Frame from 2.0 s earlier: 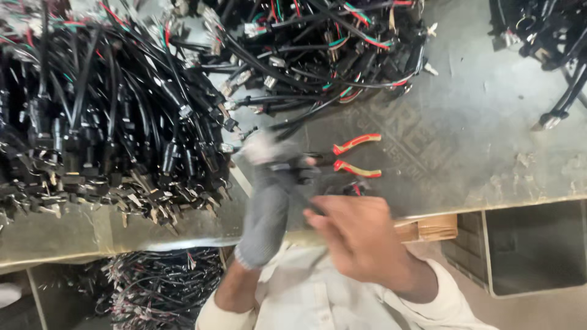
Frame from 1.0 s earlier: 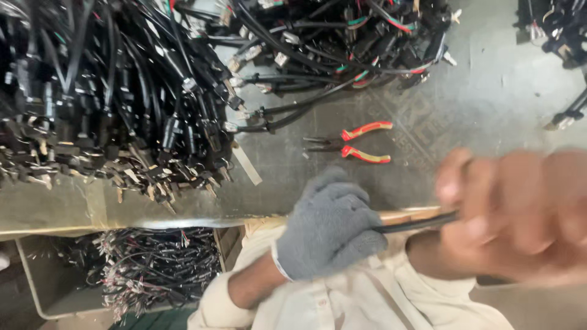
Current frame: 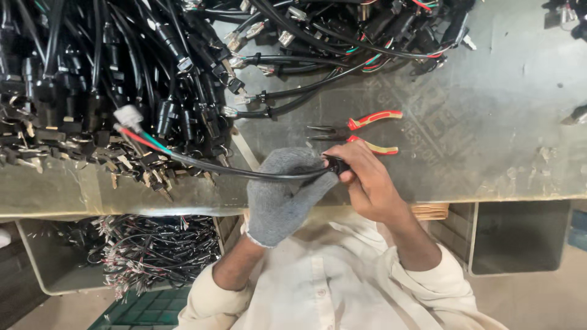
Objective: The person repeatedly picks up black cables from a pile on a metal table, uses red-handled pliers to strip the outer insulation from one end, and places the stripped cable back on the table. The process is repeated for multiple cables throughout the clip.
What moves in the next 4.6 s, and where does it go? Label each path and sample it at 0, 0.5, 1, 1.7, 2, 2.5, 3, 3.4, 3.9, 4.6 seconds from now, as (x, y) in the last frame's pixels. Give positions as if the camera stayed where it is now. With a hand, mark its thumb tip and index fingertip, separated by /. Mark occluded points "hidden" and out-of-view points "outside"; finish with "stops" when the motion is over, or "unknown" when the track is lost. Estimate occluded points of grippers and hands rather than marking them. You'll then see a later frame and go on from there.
red and yellow long-nose pliers: (356, 132) (356, 132) (356, 132) (356, 132) (356, 132) (381, 174) (366, 178) (358, 182) (354, 187) (353, 181)
black cable with key switch: (237, 172) (255, 154) (258, 136) (299, 93) (298, 71) (406, 99) (392, 116) (361, 98) (380, 107) (383, 115)
left hand: (328, 181)/(316, 160) (334, 175)/(317, 156) (346, 198)/(347, 160) (346, 172)/(347, 137) (308, 161)/(312, 136) (337, 196)/(351, 171) (342, 211)/(338, 153) (338, 201)/(321, 156) (317, 184)/(326, 156) (338, 193)/(326, 143)
right hand: (355, 175)/(334, 152) (356, 180)/(340, 153) (338, 185)/(344, 188) (359, 161)/(351, 152) (339, 165)/(365, 115) (354, 179)/(353, 160) (339, 183)/(350, 166) (349, 190)/(351, 171) (334, 191)/(351, 177) (340, 190)/(340, 164)

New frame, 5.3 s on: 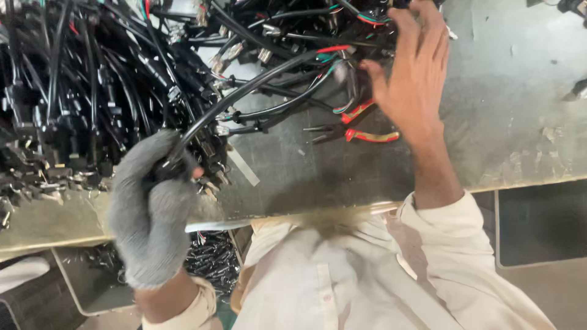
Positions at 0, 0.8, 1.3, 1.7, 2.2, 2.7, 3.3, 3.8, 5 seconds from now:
black cable with key switch: hidden (429, 112) (304, 242) (301, 155) (416, 235) (307, 91) (220, 181) (244, 141) (292, 88)
left hand: (180, 182)/(163, 147) (367, 191)/(348, 132) (349, 202)/(367, 197) (315, 186)/(325, 155) (389, 250)/(397, 244) (294, 153)/(306, 130) (313, 187)/(279, 147) (319, 191)/(308, 169) (316, 169)/(315, 143)
right hand: (374, 70)/(397, 35) (444, 140)/(418, 126) (348, 257)/(341, 243) (322, 190)/(326, 180) (574, 178)/(495, 228) (329, 143)/(322, 123) (332, 184)/(325, 163) (332, 184)/(325, 164) (330, 168)/(330, 148)

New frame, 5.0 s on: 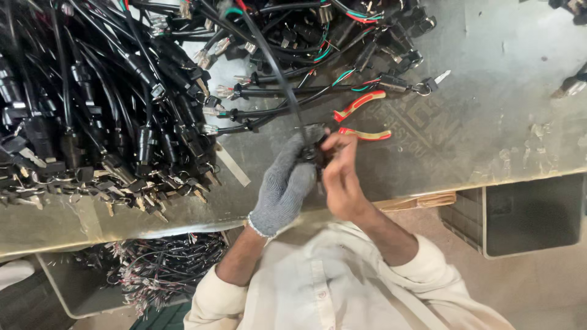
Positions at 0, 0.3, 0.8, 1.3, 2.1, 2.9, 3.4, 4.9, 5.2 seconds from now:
red and yellow long-nose pliers: (345, 123) (343, 125) (332, 166) (336, 176) (343, 176) (360, 169) (365, 162) (327, 183) (340, 193)
black cable with key switch: (284, 84) (276, 90) (353, 135) (338, 129) (328, 119) (355, 131) (340, 112) (376, 156) (357, 155)
left hand: (309, 168)/(308, 141) (278, 177)/(288, 158) (287, 196)/(296, 157) (309, 218)/(292, 156) (313, 205)/(292, 157) (313, 217)/(316, 166) (313, 206)/(296, 156) (327, 234)/(325, 178) (317, 232)/(318, 179)
right hand: (323, 166)/(324, 146) (329, 145)/(347, 108) (330, 177)/(324, 157) (322, 180)/(330, 164) (330, 182)/(339, 165) (346, 146)/(374, 154) (352, 160)/(361, 151) (320, 196)/(325, 179) (323, 201)/(330, 184)

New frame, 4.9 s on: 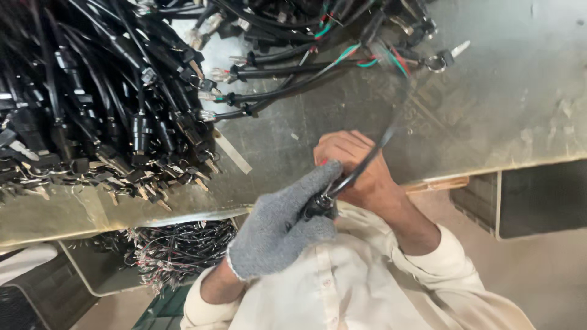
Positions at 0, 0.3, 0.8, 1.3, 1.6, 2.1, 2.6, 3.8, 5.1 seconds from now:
red and yellow long-nose pliers: (330, 169) (345, 179) (334, 149) (344, 109) stops
black cable with key switch: (382, 139) (362, 138) (314, 112) hidden hidden hidden hidden hidden hidden
black cable with key switch: hidden hidden hidden hidden outside (424, 3) (503, 56) (350, 96) (273, 148)
large bunch of black key-switch cables: (96, 101) (96, 101) (96, 101) (96, 101) (26, 122) outside (27, 112) stops
left hand: (330, 223)/(327, 164) (320, 220)/(320, 165) (269, 184)/(256, 164) (182, 117)/(145, 91) (220, 63)/(198, 27) (111, 80)/(117, 78) (155, 120)/(115, 84) (347, 176)/(344, 163) (178, 119)/(235, 103)
right hand: (323, 182)/(328, 164) (327, 186)/(334, 169) (321, 160)/(338, 133) (337, 50)/(339, 37) (423, 32)/(432, 24) (413, 49)/(420, 49) (475, 90)/(449, 91) (372, 147)/(343, 137) (299, 166)/(297, 156)

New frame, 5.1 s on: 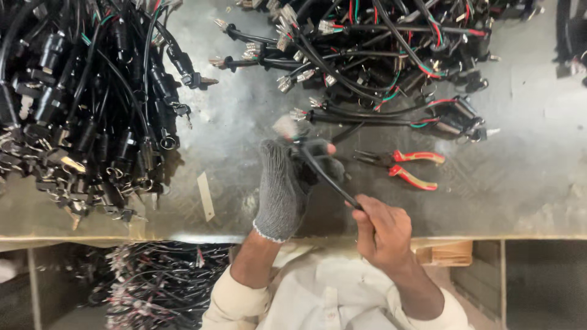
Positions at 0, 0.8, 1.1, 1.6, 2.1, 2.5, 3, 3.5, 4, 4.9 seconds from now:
black cable with key switch: (335, 186) (424, 198) (425, 196) (330, 156) (299, 207) (302, 174) (291, 189) (307, 163) (274, 206) (341, 123)
left hand: (264, 146)/(311, 143) (408, 219)/(414, 224) (400, 230)/(400, 229) (355, 200)/(360, 184) (363, 210)/(350, 193) (355, 191)/(353, 180) (366, 210)/(349, 175) (367, 207)/(357, 186) (361, 231)/(368, 204) (337, 196)/(341, 180)
right hand: (351, 208)/(352, 198) (460, 187)/(425, 195) (496, 171)/(466, 183) (366, 203)/(359, 181) (366, 215)/(379, 182) (377, 209)/(369, 193) (382, 204)/(376, 188) (377, 207)/(363, 204) (350, 232)/(361, 236) (383, 186)/(405, 166)

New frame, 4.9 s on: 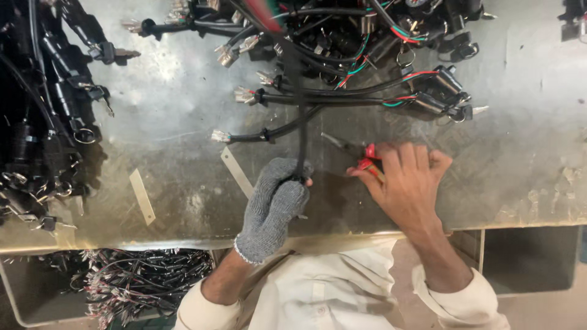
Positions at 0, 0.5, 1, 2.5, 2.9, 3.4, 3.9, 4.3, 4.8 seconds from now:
red and yellow long-nose pliers: (368, 158) (350, 193) (342, 192) (345, 188) (360, 193) (355, 193) (373, 160) stops
black cable with key switch: (300, 101) (369, 113) (342, 113) (367, 126) (421, 134) (419, 124) hidden hidden hidden
black cable with key switch: (362, 90) (362, 90) (362, 90) (362, 90) (362, 90) (362, 90) (389, 94) (521, 126) (325, 203)
left hand: (297, 190)/(302, 170) (309, 212)/(307, 168) (330, 220)/(305, 168) (328, 206)/(316, 164) (333, 240)/(345, 185) (334, 233)/(331, 174) (247, 154)/(214, 112) (395, 207)/(389, 179) (304, 151)/(325, 151)
right hand: (354, 172)/(380, 149) (326, 190)/(340, 174) (330, 203)/(334, 180) (337, 198)/(344, 177) (328, 177)/(345, 174) (332, 188)/(347, 176) (383, 98)/(395, 92) (481, 176)/(437, 173) (335, 238)/(335, 215)

